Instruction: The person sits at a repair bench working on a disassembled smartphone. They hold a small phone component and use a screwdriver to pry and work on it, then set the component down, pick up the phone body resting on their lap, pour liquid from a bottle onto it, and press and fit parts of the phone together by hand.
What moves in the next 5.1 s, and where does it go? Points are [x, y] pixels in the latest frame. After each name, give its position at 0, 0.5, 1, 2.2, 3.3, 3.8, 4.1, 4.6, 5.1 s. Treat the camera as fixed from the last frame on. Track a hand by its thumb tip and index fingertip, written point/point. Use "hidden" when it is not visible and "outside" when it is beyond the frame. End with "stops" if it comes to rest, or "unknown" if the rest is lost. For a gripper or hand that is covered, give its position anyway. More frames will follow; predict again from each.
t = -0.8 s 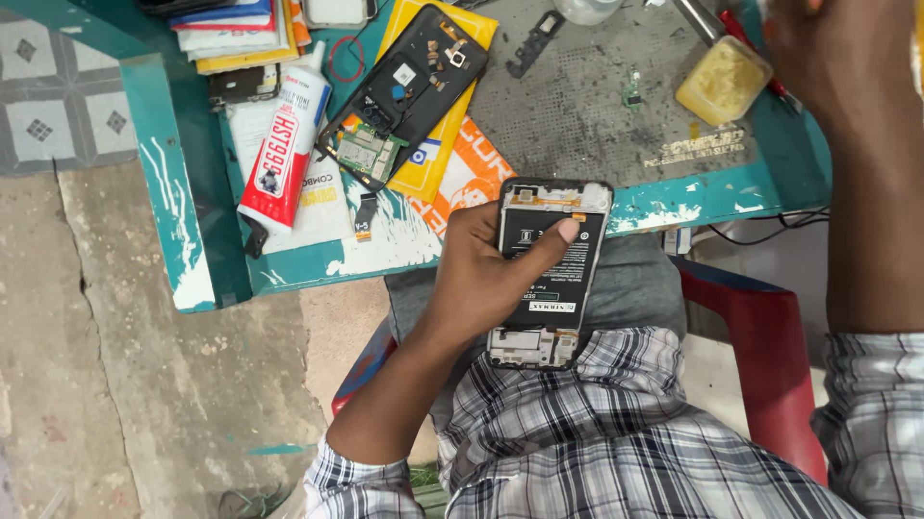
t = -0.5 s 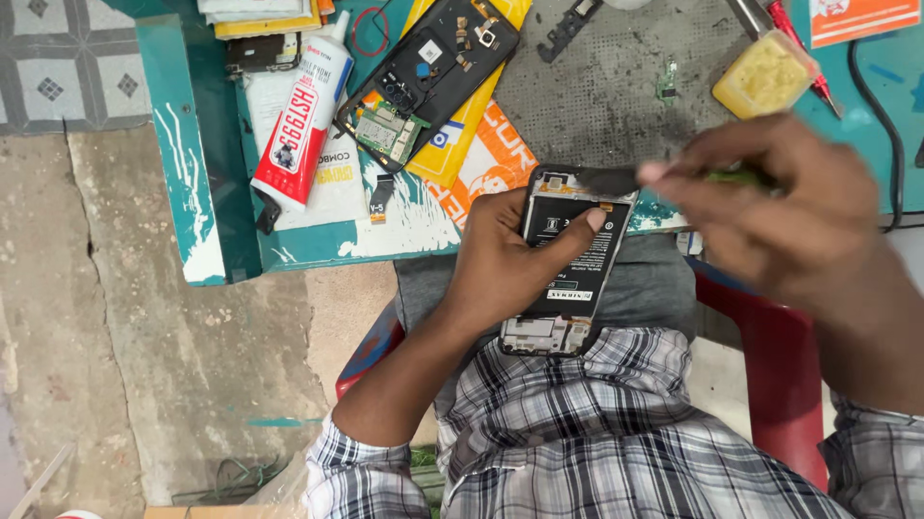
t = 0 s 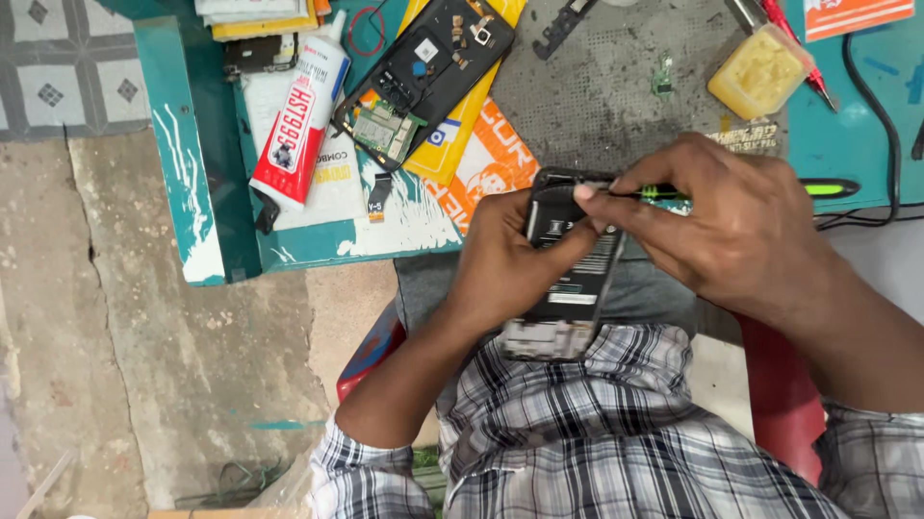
open smartphone body with battery: [564, 265] [553, 270] [553, 293] [562, 284] [507, 251] [531, 259] [544, 259] [548, 257] [550, 264]
green and black brush: [707, 189] [763, 145] [768, 106] [740, 119] [815, 50] [839, 28] stops
small green circuit board: [663, 76] [663, 76] [663, 76] [663, 76] [663, 76] [656, 116] [651, 141] [570, 178] [583, 191]
left hand: [599, 224]/[598, 210] [585, 235]/[586, 225] [590, 267]/[593, 252] [594, 250]/[581, 253] [530, 200]/[533, 192] [553, 216]/[554, 200] [565, 215]/[568, 197] [571, 214]/[575, 204] [550, 200]/[557, 234]
right hand: [647, 212]/[597, 197] [675, 197]/[655, 162] [632, 213]/[640, 178] [603, 219]/[621, 185] [729, 55]/[746, 52] [679, 103]/[682, 95] [663, 157]/[666, 137] [615, 198]/[591, 162] [596, 214]/[600, 165]

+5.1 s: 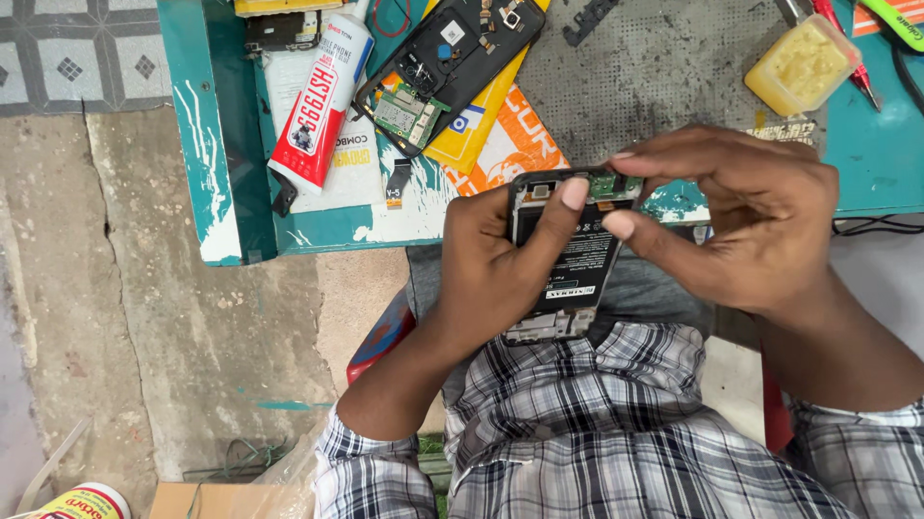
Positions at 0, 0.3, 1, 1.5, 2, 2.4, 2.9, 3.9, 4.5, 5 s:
open smartphone body with battery: [569, 259] [566, 259] [565, 257] [567, 255] [580, 282] [596, 287] [681, 128] [604, 95] stops
small green circuit board: [609, 186] [601, 186] [592, 175] [596, 176] [630, 222] [636, 228] [751, 108] [693, 82] stops
left hand: [575, 193]/[579, 229] [580, 201]/[584, 226] [571, 191]/[583, 202] [572, 197]/[579, 210] [610, 239]/[604, 249] [623, 246]/[617, 243] [599, 217]/[610, 102] [590, 255]/[575, 253] [608, 312]/[581, 308] [605, 313]/[587, 302]
right hand: [621, 209]/[630, 159] [623, 197]/[636, 160] [629, 174]/[611, 151] [611, 192]/[610, 156] [642, 244]/[642, 216] [640, 250]/[643, 226] [744, 134]/[761, 114] [727, 144]/[724, 111] [719, 144]/[708, 128] [724, 149]/[714, 134]

